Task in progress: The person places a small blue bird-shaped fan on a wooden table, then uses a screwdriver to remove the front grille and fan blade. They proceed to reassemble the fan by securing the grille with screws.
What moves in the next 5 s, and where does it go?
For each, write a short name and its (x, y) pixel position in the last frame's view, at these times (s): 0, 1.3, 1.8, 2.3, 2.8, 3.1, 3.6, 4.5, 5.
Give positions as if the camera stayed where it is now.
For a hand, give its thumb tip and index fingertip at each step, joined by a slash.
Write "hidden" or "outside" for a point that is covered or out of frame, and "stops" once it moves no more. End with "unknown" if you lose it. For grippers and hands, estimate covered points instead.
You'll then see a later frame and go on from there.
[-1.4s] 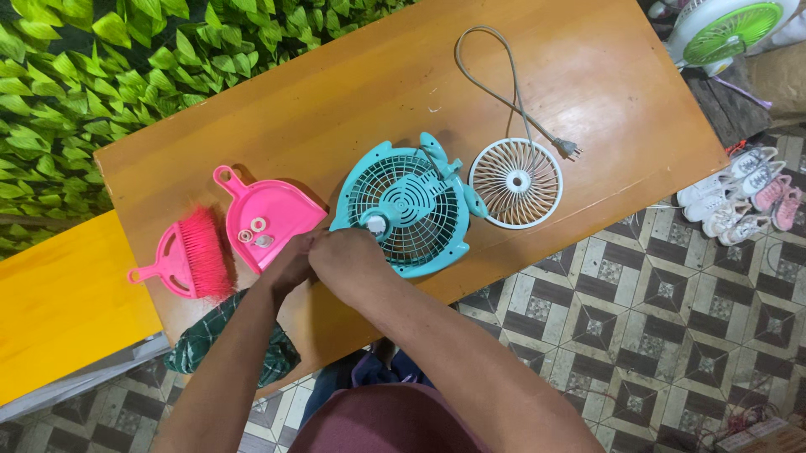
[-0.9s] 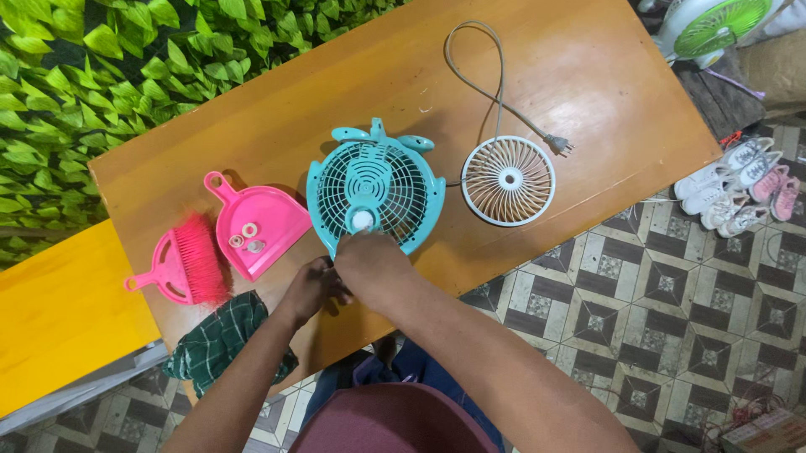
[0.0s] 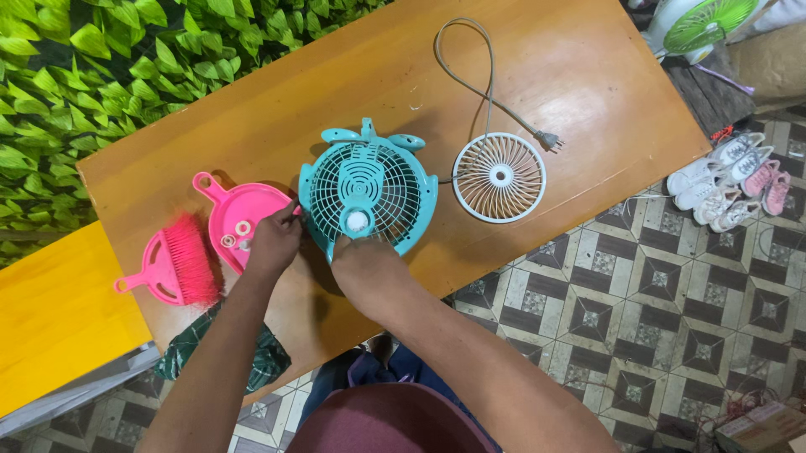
left hand: (297, 221)/(298, 200) (319, 229)/(319, 215) (319, 228)/(324, 221) (316, 223)/(322, 239) (316, 226)/(320, 241) (316, 225)/(321, 239) (319, 221)/(323, 233) (313, 219)/(321, 227) (321, 219)/(323, 229)
right hand: (354, 268)/(352, 257) (374, 281)/(375, 277) (366, 280)/(383, 266) (369, 271)/(386, 260) (371, 274)/(387, 263) (383, 275)/(381, 260) (390, 271)/(386, 255) (383, 270)/(389, 259) (381, 265)/(393, 259)

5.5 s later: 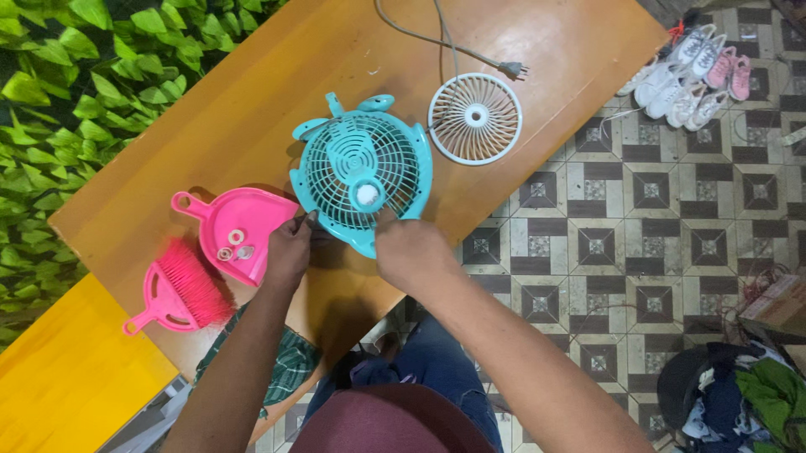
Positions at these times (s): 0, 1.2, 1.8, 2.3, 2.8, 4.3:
left hand: (312, 214)/(321, 222) (308, 207)/(318, 218) (248, 213)/(242, 206) (226, 214)/(226, 204) (304, 250)/(297, 233) (366, 246)/(373, 238)
right hand: (382, 242)/(393, 228) (385, 241)/(384, 224) (392, 243)/(385, 216) (389, 241)/(389, 218) (390, 242)/(392, 222) (439, 205)/(443, 213)

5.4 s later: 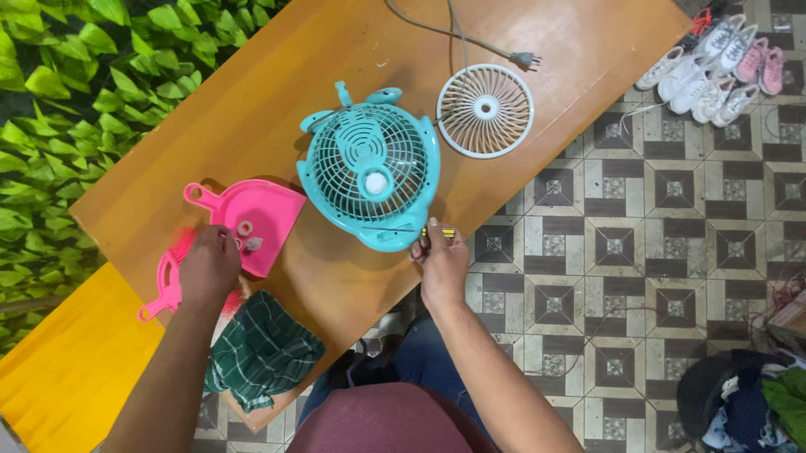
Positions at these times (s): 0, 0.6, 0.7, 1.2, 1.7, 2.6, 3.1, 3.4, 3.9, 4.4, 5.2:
teal bird-shaped fan: (369, 169) (369, 169) (369, 169) (367, 168) (390, 161) stops
yellow and black screwdriver: (427, 232) (440, 234) (444, 232) (454, 226) (452, 221) (390, 209) hidden hidden hidden hidden hidden
left hand: (234, 235)/(226, 233) (233, 235)/(227, 234) (230, 231)/(225, 230) (320, 205)/(324, 226) (365, 218)/(376, 237) (373, 219)/(384, 238) (375, 237)/(381, 246) (378, 239)/(384, 244) (381, 247)/(373, 250) (381, 237)/(376, 231) (314, 196)/(310, 192)
right hand: (434, 221)/(431, 230) (449, 223)/(445, 229) (454, 221)/(448, 227) (465, 217)/(460, 224) (454, 212)/(455, 217) (385, 211)/(404, 208) (384, 233)/(388, 217) (382, 244)/(385, 226) (376, 231)/(374, 216) (370, 219)/(390, 222) (383, 235)/(392, 228)

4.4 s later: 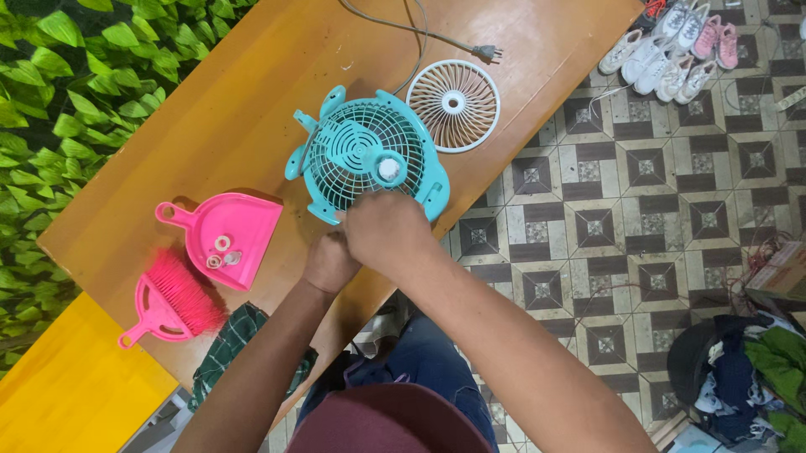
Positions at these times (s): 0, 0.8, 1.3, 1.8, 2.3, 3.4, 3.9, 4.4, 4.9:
left hand: (365, 241)/(359, 234) (294, 205)/(289, 201) (316, 203)/(318, 217) stops
right hand: (351, 223)/(371, 224) (366, 238)/(374, 230) (375, 228)/(372, 215) (371, 221)/(370, 207) (367, 222)/(372, 211) (364, 221)/(380, 224) (376, 221)/(380, 212) (371, 219)/(369, 206) (372, 233)/(369, 209)

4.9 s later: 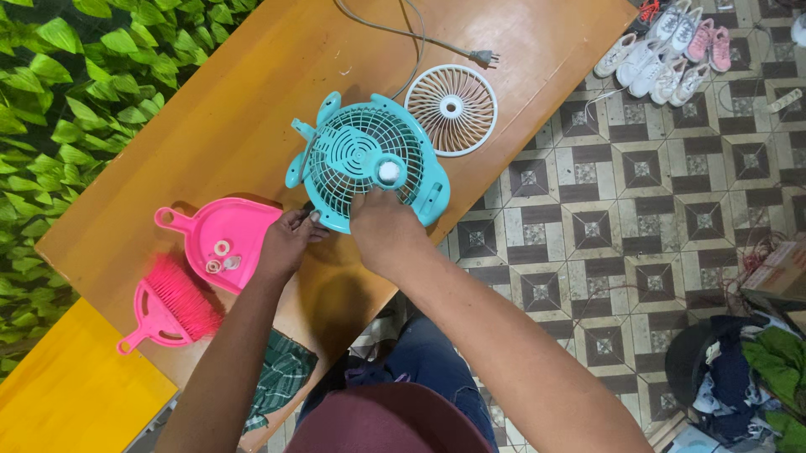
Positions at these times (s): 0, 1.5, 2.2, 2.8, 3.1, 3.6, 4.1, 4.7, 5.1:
left hand: (316, 214)/(319, 218) (317, 216)/(320, 218) (318, 218)/(320, 220) (337, 232)/(336, 239) (341, 236)/(340, 241) (345, 237)/(345, 241) (358, 237)/(359, 242) (355, 239)/(355, 239) (356, 246)/(354, 237)
right hand: (375, 239)/(373, 215) (375, 237)/(371, 215) (367, 233)/(375, 211) (396, 221)/(400, 206) (402, 219)/(410, 205) (401, 223)/(410, 211) (372, 226)/(381, 222) (356, 240)/(370, 227) (363, 243)/(369, 233)

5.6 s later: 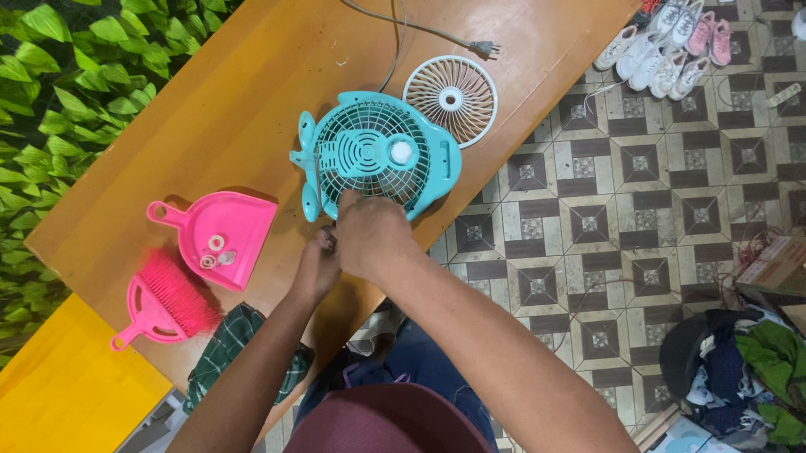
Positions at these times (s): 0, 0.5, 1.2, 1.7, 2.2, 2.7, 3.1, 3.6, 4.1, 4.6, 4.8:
left hand: (352, 245)/(350, 237) (355, 245)/(348, 240) (351, 244)/(349, 231) (349, 246)/(345, 240) (345, 240)/(344, 232) (345, 247)/(348, 233) (350, 254)/(341, 242) (347, 250)/(338, 239) (342, 256)/(340, 257) (346, 245)/(338, 236) (349, 254)/(339, 240)
right hand: (355, 235)/(362, 219) (356, 245)/(363, 224) (361, 244)/(364, 218) (352, 242)/(353, 222) (351, 250)/(359, 212) (346, 234)/(353, 208) (342, 236)/(355, 221) (347, 240)/(345, 240) (350, 240)/(346, 239) (345, 239)/(344, 239) (344, 236)/(354, 231)

